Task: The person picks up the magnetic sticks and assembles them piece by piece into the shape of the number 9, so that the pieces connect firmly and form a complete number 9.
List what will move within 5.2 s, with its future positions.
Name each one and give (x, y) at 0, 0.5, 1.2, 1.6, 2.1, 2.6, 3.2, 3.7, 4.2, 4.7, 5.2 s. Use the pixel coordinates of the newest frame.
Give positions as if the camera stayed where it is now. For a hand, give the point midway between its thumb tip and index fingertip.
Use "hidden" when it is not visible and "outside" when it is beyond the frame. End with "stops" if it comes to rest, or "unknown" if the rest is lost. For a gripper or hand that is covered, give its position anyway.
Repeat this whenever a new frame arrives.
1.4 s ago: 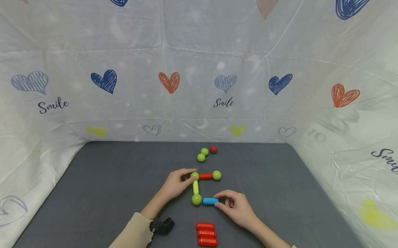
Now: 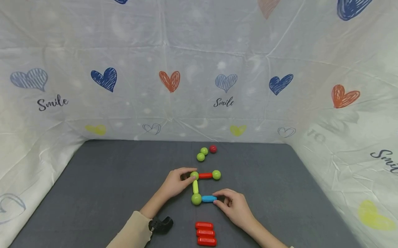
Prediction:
red magnetic stick: (204, 225) (204, 225) (204, 225) (204, 225) (204, 225) (204, 225) (204, 225) (205, 222) (222, 184) (227, 185) (227, 184)
left hand: (195, 173) (202, 167) (212, 172) stops
right hand: (211, 200) (211, 201) (211, 201) (211, 201) (211, 201) (209, 206) (206, 224) (206, 221) (221, 188) (226, 188) (226, 186)

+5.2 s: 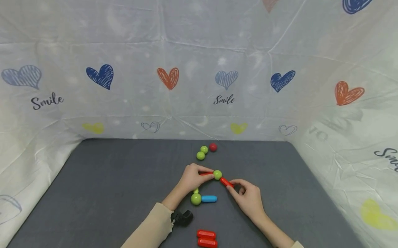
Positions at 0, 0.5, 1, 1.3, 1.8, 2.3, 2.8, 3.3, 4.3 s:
red magnetic stick: (227, 183) (225, 183) (221, 185) stops
right hand: (226, 186) (225, 187) (221, 192) (219, 194) (219, 193) (219, 192) (223, 175) (218, 152) (214, 153)

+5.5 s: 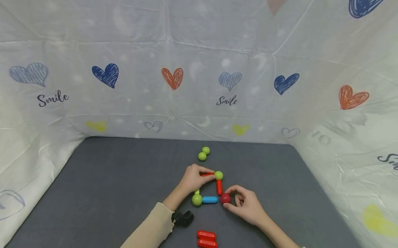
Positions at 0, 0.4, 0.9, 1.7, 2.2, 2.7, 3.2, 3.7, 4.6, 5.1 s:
left hand: (214, 175) (214, 175) (214, 174) (206, 197) (208, 202) (208, 201) (207, 201) (207, 196) (197, 186) (197, 186)
right hand: (222, 200) (221, 200) (220, 200) (220, 200) (220, 200) (220, 200) (220, 200) (220, 200) (221, 176) (217, 176)

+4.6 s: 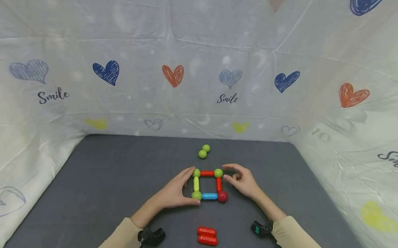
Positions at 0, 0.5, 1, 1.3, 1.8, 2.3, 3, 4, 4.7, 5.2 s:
blue magnetic stick: (210, 196) (210, 196) (210, 196) (210, 196) (210, 197) (207, 194) (206, 188) stops
red magnetic ball: (223, 196) (223, 196) (223, 196) (223, 196) (222, 197) (220, 194) (218, 188) stops
left hand: (197, 184) (197, 184) (197, 184) (197, 184) (197, 185) (194, 182) (194, 178) stops
right hand: (221, 173) (218, 174) (218, 174) (218, 174) (220, 185) (216, 184) (216, 181) (219, 184) (209, 226) (209, 233)

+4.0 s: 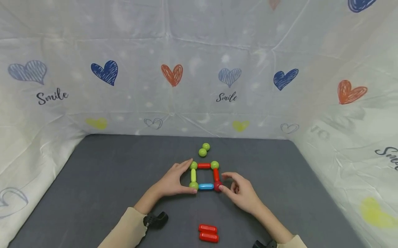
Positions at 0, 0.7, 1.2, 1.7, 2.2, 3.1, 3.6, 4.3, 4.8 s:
red magnetic stick: (208, 229) (208, 229) (209, 230) (212, 217) (228, 197) (222, 198) stops
right hand: (219, 182) (210, 224) (210, 231) (214, 218) (228, 201) (221, 205) (221, 205) (227, 184) (218, 156)

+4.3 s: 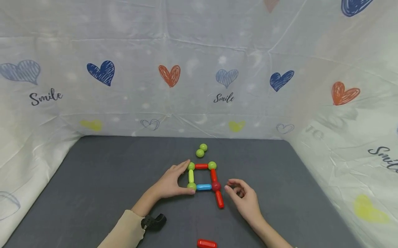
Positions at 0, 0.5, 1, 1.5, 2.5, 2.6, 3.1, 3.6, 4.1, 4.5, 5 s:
green magnetic ball: (203, 147) (203, 147) (203, 147) (203, 147) (211, 150) (214, 153) (229, 185) (227, 212) stops
left hand: (192, 176) (191, 176) (191, 176) (191, 176) (192, 176) (191, 176) (191, 176) (191, 176) (191, 176) (191, 175) (204, 168)
right hand: (224, 184) (215, 156) (207, 146) (203, 147) (209, 151) (213, 154) (226, 185) (224, 212) stops

